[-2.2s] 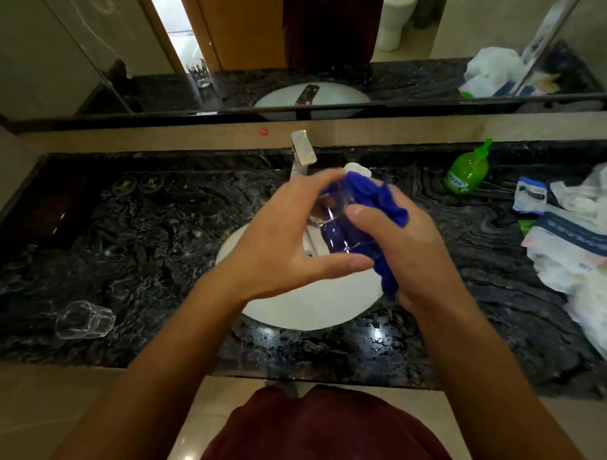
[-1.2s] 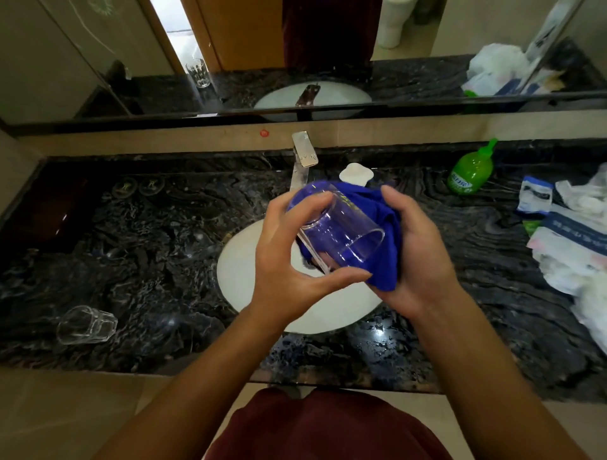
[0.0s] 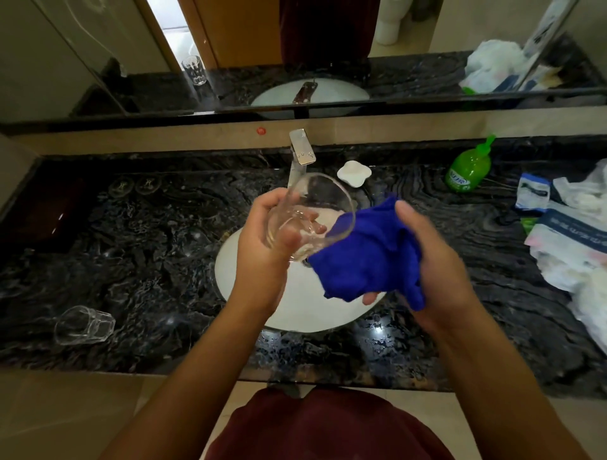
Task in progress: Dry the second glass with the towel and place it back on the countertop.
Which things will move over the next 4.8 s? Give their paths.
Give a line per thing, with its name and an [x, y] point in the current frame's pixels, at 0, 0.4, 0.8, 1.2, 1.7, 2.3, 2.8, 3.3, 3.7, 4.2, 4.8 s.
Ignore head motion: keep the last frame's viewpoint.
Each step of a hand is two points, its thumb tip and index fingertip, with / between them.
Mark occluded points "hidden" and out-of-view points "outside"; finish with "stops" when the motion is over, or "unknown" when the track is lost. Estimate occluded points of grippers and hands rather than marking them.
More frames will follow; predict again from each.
clear drinking glass: [311, 218] [305, 240] [295, 238] [303, 241] [311, 229] [311, 208] [308, 233] [255, 220] [223, 280] [149, 284] [113, 300]
blue towel: [370, 254] [347, 229] [307, 255] [338, 250] [335, 244] [352, 219] [327, 253] [362, 205] [234, 272] [171, 272] [119, 277]
left hand: [294, 220]/[297, 196] [280, 201]/[299, 211] [272, 191]/[286, 202] [281, 206]/[292, 198] [296, 178]/[326, 228] [281, 185]/[298, 168] [287, 181]/[306, 205] [206, 199]/[230, 196] [221, 257]/[238, 264] [139, 264]/[157, 276] [98, 290]/[118, 287]
right hand: [402, 197]/[353, 214] [349, 228]/[324, 214] [287, 307]/[298, 277] [357, 226]/[314, 239] [318, 246]/[315, 254] [358, 172]/[325, 194] [311, 275]/[300, 244] [361, 214]/[349, 189] [251, 304]/[240, 294] [176, 286]/[172, 280] [107, 308]/[106, 269]

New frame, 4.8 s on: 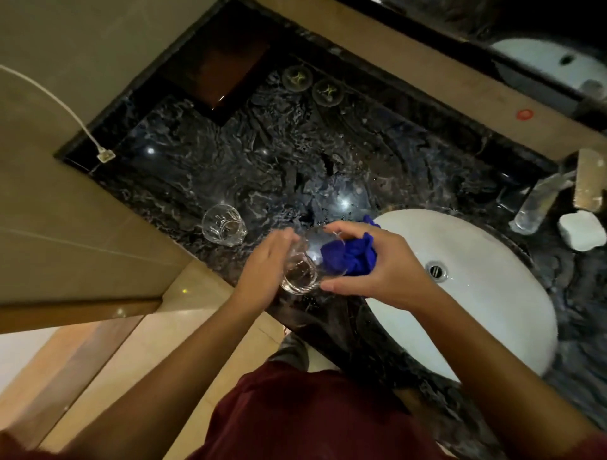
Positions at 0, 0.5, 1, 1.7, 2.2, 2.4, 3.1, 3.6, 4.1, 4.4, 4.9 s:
clear drinking glass: [311, 261] [282, 264] [265, 265] [264, 267] [264, 267] [264, 267] [264, 267] [263, 267] [266, 264] [291, 209] [324, 56]
clear drinking glass: [224, 225] [224, 225] [224, 225] [224, 225] [224, 225] [224, 225] [224, 225] [227, 229] [231, 220] [240, 159] [260, 38]
blue towel: [349, 255] [333, 250] [359, 244] [338, 229] [340, 191] [354, 161] [300, 219] [295, 216] stops
left hand: [289, 230]/[304, 235] [298, 289]/[283, 233] [276, 289]/[260, 246] [319, 205]/[337, 192] [337, 205]/[343, 169] [304, 197]/[315, 182] [257, 179]/[262, 168] [219, 253]/[241, 208] [228, 243]/[242, 199] [242, 190]/[246, 133] [265, 62]/[263, 1]
right hand: [324, 284]/[326, 226] [313, 271]/[309, 228] [348, 243]/[350, 227] [357, 225]/[352, 218] [363, 154]/[359, 148] [363, 105]/[352, 119] [351, 229]/[368, 235] [247, 288]/[266, 238] [251, 274]/[270, 239] [269, 220]/[300, 184] [303, 64]/[342, 25]

